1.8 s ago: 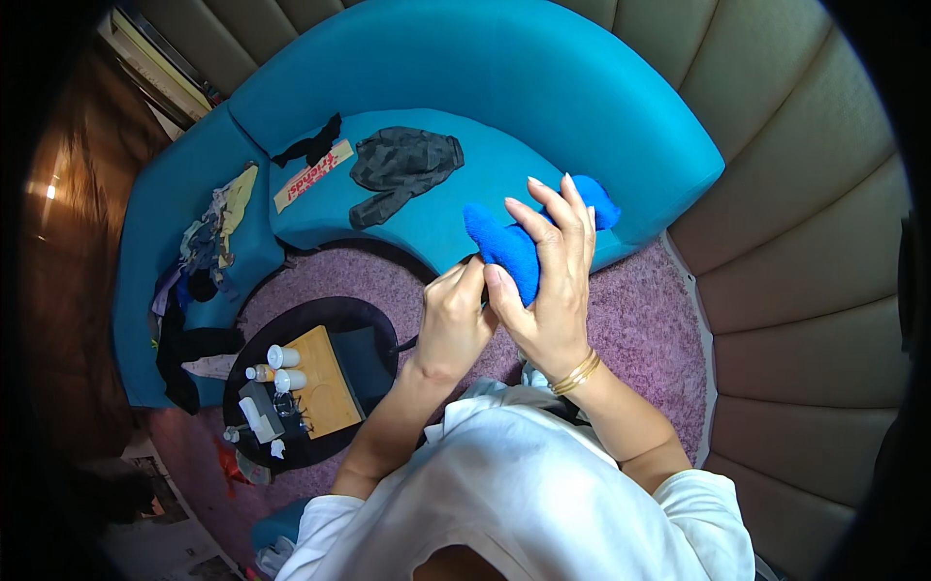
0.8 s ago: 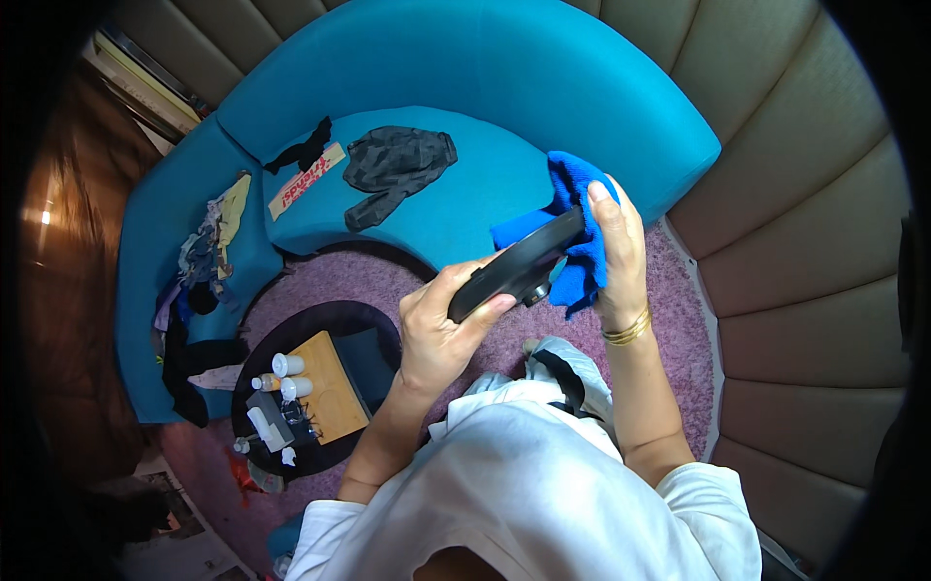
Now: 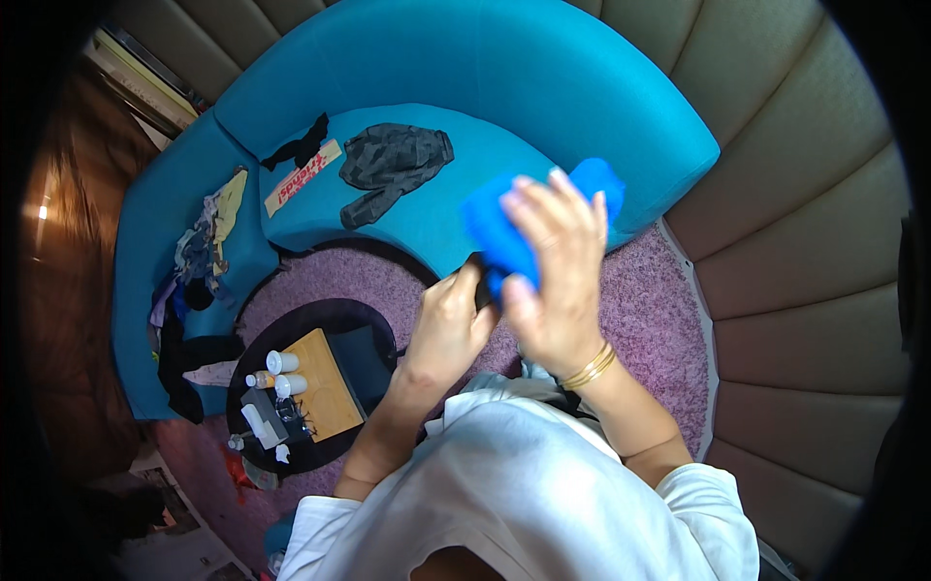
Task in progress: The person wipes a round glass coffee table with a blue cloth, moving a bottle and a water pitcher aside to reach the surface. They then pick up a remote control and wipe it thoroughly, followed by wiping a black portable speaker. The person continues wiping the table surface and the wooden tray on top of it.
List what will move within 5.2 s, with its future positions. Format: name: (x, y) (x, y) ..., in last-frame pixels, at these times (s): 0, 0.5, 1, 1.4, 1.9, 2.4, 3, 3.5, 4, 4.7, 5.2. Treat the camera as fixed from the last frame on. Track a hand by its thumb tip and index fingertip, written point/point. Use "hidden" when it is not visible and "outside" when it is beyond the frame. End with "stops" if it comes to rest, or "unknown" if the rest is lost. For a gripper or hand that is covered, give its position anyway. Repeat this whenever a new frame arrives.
blue cleaning cloth: (509, 228) (504, 223) (501, 213) (542, 189) (572, 219) (559, 208) (494, 215) (501, 216) (590, 204) (553, 206) (504, 214)
round black kettle base with power cord: (484, 279) (477, 267) (481, 269) (503, 251) (520, 239) (514, 246) (480, 250) (475, 263) (522, 233) (510, 259) (480, 252)
left hand: (498, 296)/(497, 262) (491, 282)/(487, 248) (488, 283)/(488, 248) (498, 275)/(491, 245) (499, 283)/(483, 256) (512, 269)/(508, 237) (506, 268)/(500, 249) (495, 277)/(498, 238) (504, 280)/(479, 214) (523, 279)/(524, 240) (505, 276)/(507, 240)
right hand: (514, 271)/(520, 197) (498, 254)/(525, 178) (493, 241)/(510, 174) (548, 183)/(545, 160) (603, 164)/(565, 162) (557, 191)/(562, 190) (501, 246)/(513, 179) (501, 245)/(516, 173) (618, 172)/(584, 146) (539, 257)/(566, 173) (505, 258)/(524, 169)

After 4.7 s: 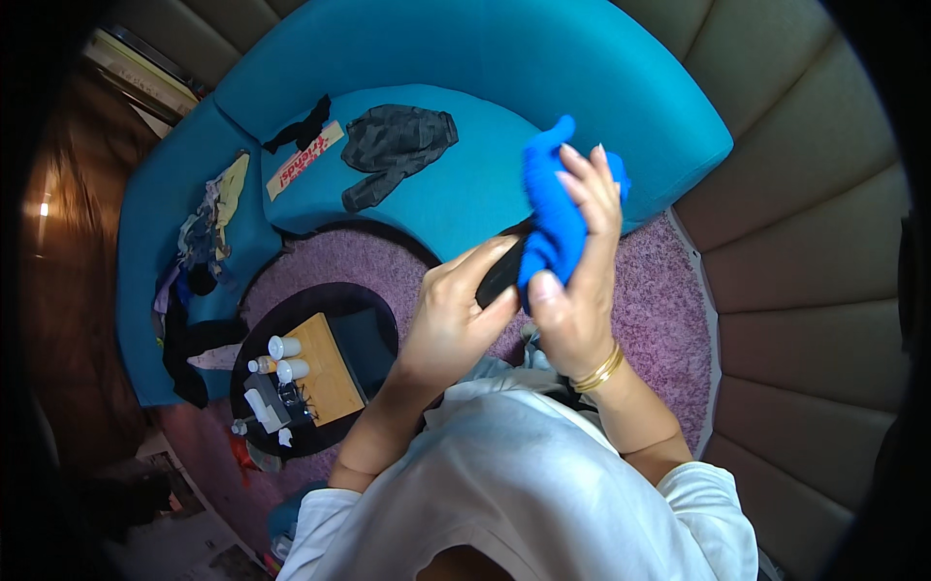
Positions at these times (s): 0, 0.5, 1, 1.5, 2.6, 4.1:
blue cleaning cloth: (553, 211) (498, 218) (514, 209) (534, 218) (556, 185) (585, 206)
round black kettle base with power cord: (506, 264) (474, 255) (489, 263) (493, 264) (514, 251) (527, 250)
left hand: (520, 286)/(522, 243) (501, 281)/(503, 243) (501, 274)/(502, 229) (507, 288)/(511, 240) (502, 288)/(517, 222) (528, 290)/(527, 224)
right hand: (536, 266)/(569, 174) (499, 265)/(521, 169) (507, 248)/(532, 155) (507, 250)/(538, 169) (538, 201)/(574, 143) (568, 166)/(573, 165)

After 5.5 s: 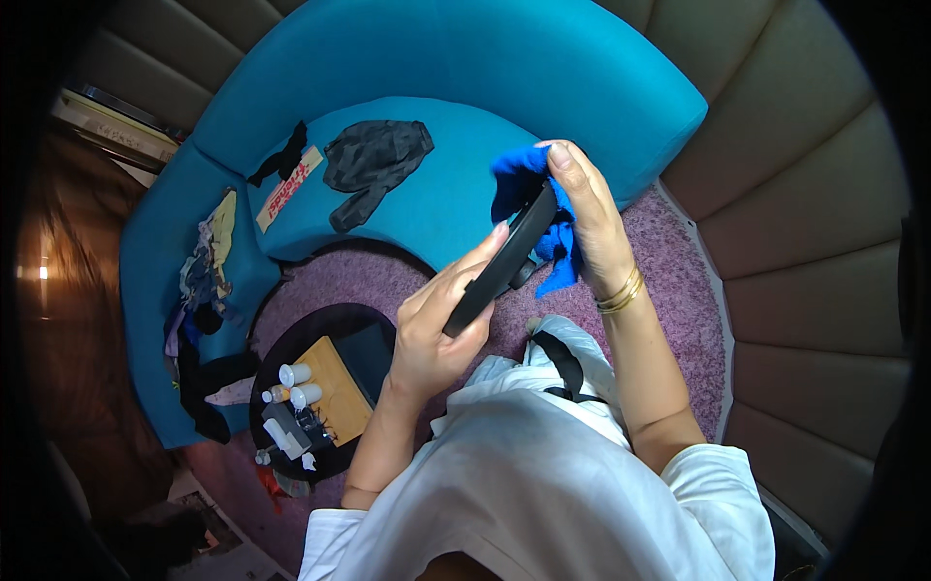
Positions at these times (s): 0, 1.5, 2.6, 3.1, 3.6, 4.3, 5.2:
blue cleaning cloth: (550, 211) (525, 195) (543, 208) (525, 150) (520, 196) (559, 235) (521, 232)
round black kettle base with power cord: (505, 259) (491, 272) (485, 264) (459, 234) (446, 219) (458, 248) (439, 258)
left hand: (486, 301)/(492, 254) (504, 280)/(503, 240) (492, 299)/(489, 245) (431, 256)/(427, 203) (413, 241)/(404, 190) (394, 270)/(402, 213) (412, 306)/(406, 264)
right hand: (551, 151)/(528, 159) (488, 196)/(510, 152) (514, 163)/(533, 165) (517, 193)/(522, 141) (524, 201)/(531, 144) (544, 198)/(515, 189) (547, 197)/(521, 197)

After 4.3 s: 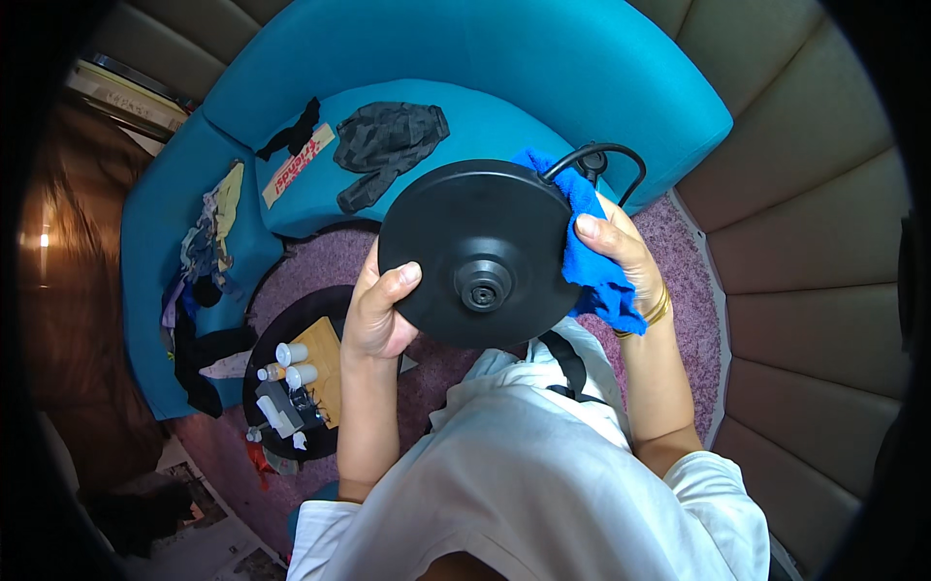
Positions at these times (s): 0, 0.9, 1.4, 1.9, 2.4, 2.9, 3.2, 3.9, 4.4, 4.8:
blue cleaning cloth: (589, 254) (546, 242) (541, 234) (550, 212) (565, 223) (559, 226) (585, 190) (557, 181) (490, 231) (527, 175)
round black kettle base with power cord: (480, 254) (459, 263) (502, 216) (505, 282) (488, 278) (514, 298) (499, 310) (484, 313) (494, 292) (465, 308)
left hand: (412, 273)/(423, 210) (428, 311)/(424, 265) (496, 304)/(504, 282) (498, 309)/(516, 273) (485, 323)/(483, 261) (508, 314)/(528, 268) (489, 338)/(507, 291) (478, 353)/(481, 308) (492, 286)/(489, 299) (448, 319)/(451, 325)
right hand: (580, 215)/(547, 199) (577, 210)/(548, 205) (521, 240)/(569, 168) (573, 183)/(548, 163) (592, 169)/(565, 185) (581, 165)/(557, 176) (625, 140)/(583, 148) (600, 125)/(556, 137) (529, 155)/(511, 205) (575, 112)/(539, 146)

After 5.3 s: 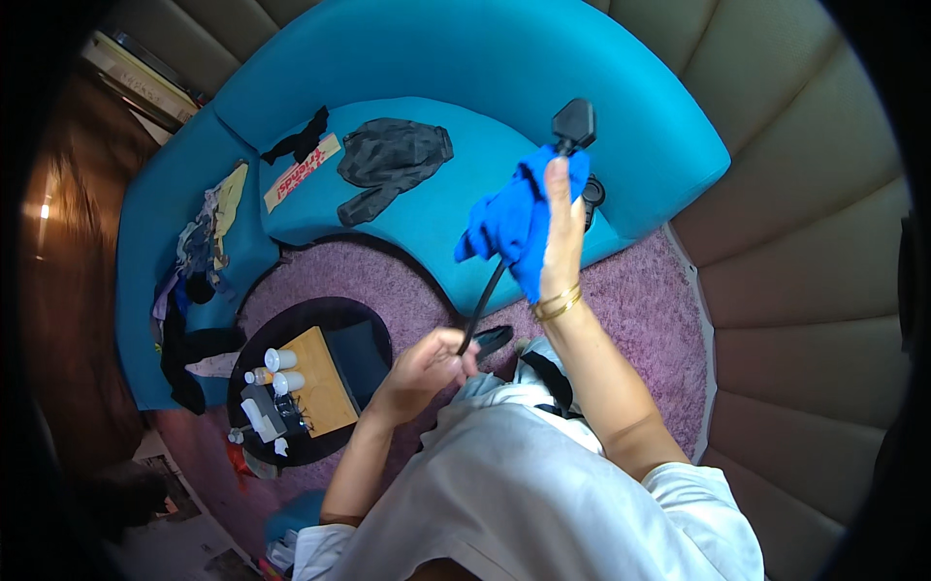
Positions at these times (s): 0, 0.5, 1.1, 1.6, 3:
blue cleaning cloth: (516, 221) (478, 278) (519, 258) (477, 271) (487, 262)
round black kettle base with power cord: (487, 344) (524, 374) (430, 335) (438, 308) (475, 300)
left hand: (458, 359)/(471, 351) (399, 270)/(404, 256) (452, 284)/(423, 224) (476, 311)/(431, 259) (458, 312)/(462, 264)
right hand: (568, 156)/(540, 202) (472, 257)/(477, 252) (559, 251)/(536, 217) (458, 310)/(466, 225) (504, 259)/(435, 232)

